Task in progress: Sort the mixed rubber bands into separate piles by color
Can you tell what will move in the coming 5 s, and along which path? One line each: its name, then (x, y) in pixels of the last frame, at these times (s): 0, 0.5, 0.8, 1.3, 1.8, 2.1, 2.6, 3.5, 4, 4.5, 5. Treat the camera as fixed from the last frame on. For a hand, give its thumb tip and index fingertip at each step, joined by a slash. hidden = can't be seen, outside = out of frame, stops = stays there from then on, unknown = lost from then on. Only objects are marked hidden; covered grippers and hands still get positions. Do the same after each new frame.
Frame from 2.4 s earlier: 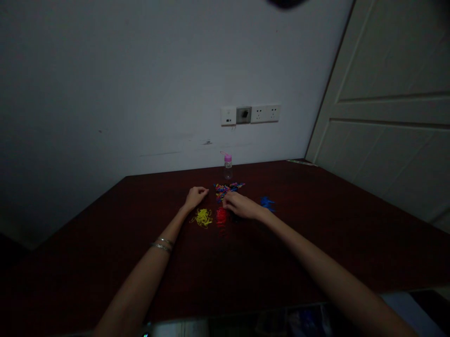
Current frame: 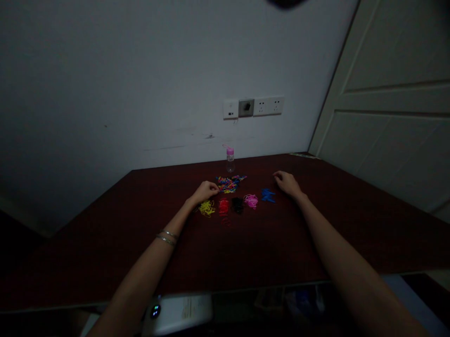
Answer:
blue rubber band: (219, 190) (226, 175) (229, 173) (231, 177) (240, 179) (255, 184) (262, 188) hidden hidden hidden hidden
left hand: (219, 191)/(219, 193) (223, 175)/(225, 176) (226, 173)/(227, 175) (228, 179)/(229, 181) (228, 183)/(229, 183) (221, 186)/(220, 188) (217, 190)/(218, 191) (223, 192)/(220, 192) (220, 191)/(219, 192) (218, 192)/(218, 193) (221, 182)/(220, 184)
right hand: (276, 178)/(273, 176) (267, 173)/(262, 171) (261, 172)/(257, 171) (235, 182)/(232, 178) (244, 179)/(241, 179) (256, 182)/(256, 184) (264, 188)/(261, 186) (264, 184)/(263, 183) stops

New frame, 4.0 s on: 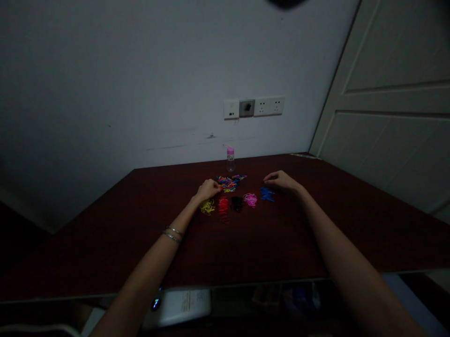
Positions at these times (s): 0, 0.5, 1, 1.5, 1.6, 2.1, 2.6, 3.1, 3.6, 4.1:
pink rubber band: hidden hidden hidden (225, 180) (226, 180) (227, 181) (232, 187) (232, 188) (248, 190) hidden
left hand: (221, 190)/(220, 191) (219, 190)/(219, 192) (221, 181)/(221, 183) (225, 181)/(224, 184) (225, 182)/(224, 184) (227, 183)/(227, 187) (232, 188)/(231, 192) (235, 188)/(233, 192) (214, 180)/(214, 182) (214, 182)/(214, 184)
right hand: (265, 183)/(263, 182) (265, 184)/(263, 183) (265, 183)/(264, 183) (265, 183)/(263, 183) (264, 183)/(263, 182) (257, 181)/(256, 181) (236, 189)/(234, 188) (235, 190)/(235, 190) (252, 191)/(251, 190) (254, 188)/(252, 188)

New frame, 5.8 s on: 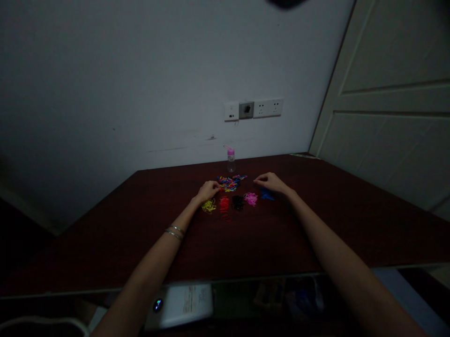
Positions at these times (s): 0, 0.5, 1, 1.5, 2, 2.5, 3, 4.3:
red rubber band: hidden (220, 187) (225, 180) (222, 198) hidden hidden hidden hidden
pink rubber band: hidden hidden hidden hidden hidden hidden (236, 189) (251, 182)
left hand: (218, 189)/(220, 190) (218, 185)/(219, 187) (224, 180)/(223, 181) (221, 197)/(222, 198) (217, 182)/(214, 187) (212, 179)/(211, 185) stops
right hand: (255, 182)/(254, 183) (255, 182)/(254, 184) (255, 182)/(254, 183) (256, 183)/(254, 184) (246, 187)/(244, 187) (238, 190)/(236, 190) (237, 190)/(235, 189) (254, 184)/(253, 185)

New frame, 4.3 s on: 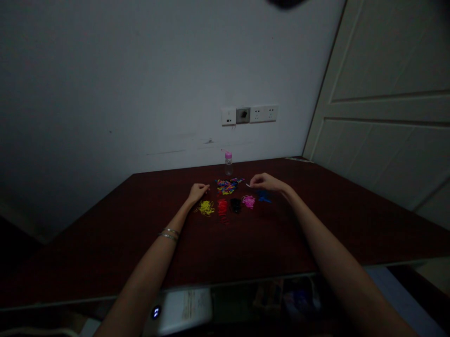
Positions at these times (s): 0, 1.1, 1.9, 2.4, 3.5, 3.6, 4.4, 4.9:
left hand: (209, 185)/(209, 191) (211, 189)/(210, 191) (218, 196)/(216, 197) (216, 195)/(217, 197) (215, 202)/(217, 203) (216, 202)/(218, 203) (207, 183)/(206, 187) (206, 184)/(205, 187)
right hand: (251, 187)/(251, 188) (267, 176)/(267, 180) (269, 178)/(267, 179) (269, 179)/(266, 180) (269, 179)/(268, 180) (270, 179)/(268, 180) (247, 182)/(245, 181) (236, 190)/(232, 189)

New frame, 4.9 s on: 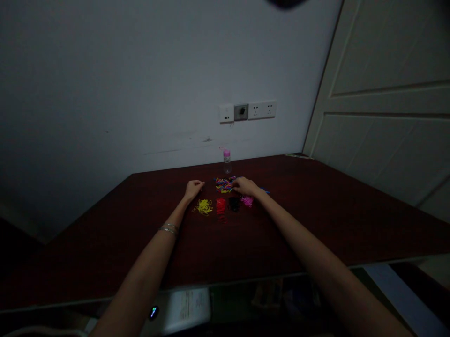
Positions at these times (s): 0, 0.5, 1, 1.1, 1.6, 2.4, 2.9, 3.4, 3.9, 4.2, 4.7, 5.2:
yellow rubber band: hidden hidden hidden hidden (227, 182) (229, 181) (229, 173) (229, 171) (208, 200) (207, 202) hidden hidden
left hand: (204, 182)/(203, 186) (204, 182)/(203, 187) (205, 182)/(204, 186) (206, 181)/(205, 186) (228, 187)/(228, 185) (224, 186)/(225, 186) (218, 183)/(219, 181) (199, 179)/(201, 181) (201, 180)/(204, 182) (201, 180)/(204, 183) (202, 181)/(205, 185) (204, 183)/(206, 186)
right hand: (234, 188)/(231, 187) (232, 187)/(231, 188) (233, 185)/(232, 185) (232, 185)/(231, 184) (230, 183)/(229, 183) (233, 181)/(231, 181) (234, 172)/(234, 173) (233, 172)/(233, 173) (210, 200)/(210, 199) (209, 202)/(209, 202) (248, 174)/(248, 174) (261, 177)/(261, 178)

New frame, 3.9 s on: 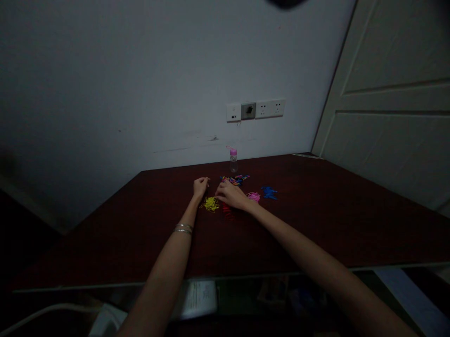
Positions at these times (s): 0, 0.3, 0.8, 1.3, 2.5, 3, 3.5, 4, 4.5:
blue rubber band: hidden hidden hidden hidden (221, 181) (224, 163) (242, 172) (268, 189) hidden
left hand: (208, 178)/(210, 181) (208, 178)/(211, 181) (209, 179)/(211, 183) (211, 181)/(213, 184) (219, 183)/(221, 184) (222, 163)/(222, 166) (239, 170)/(240, 172) (264, 188)/(266, 190) (246, 175)/(246, 176)
right hand: (217, 198)/(217, 197) (216, 200)/(216, 200) (255, 172)/(255, 173) (268, 177)/(268, 177) stops

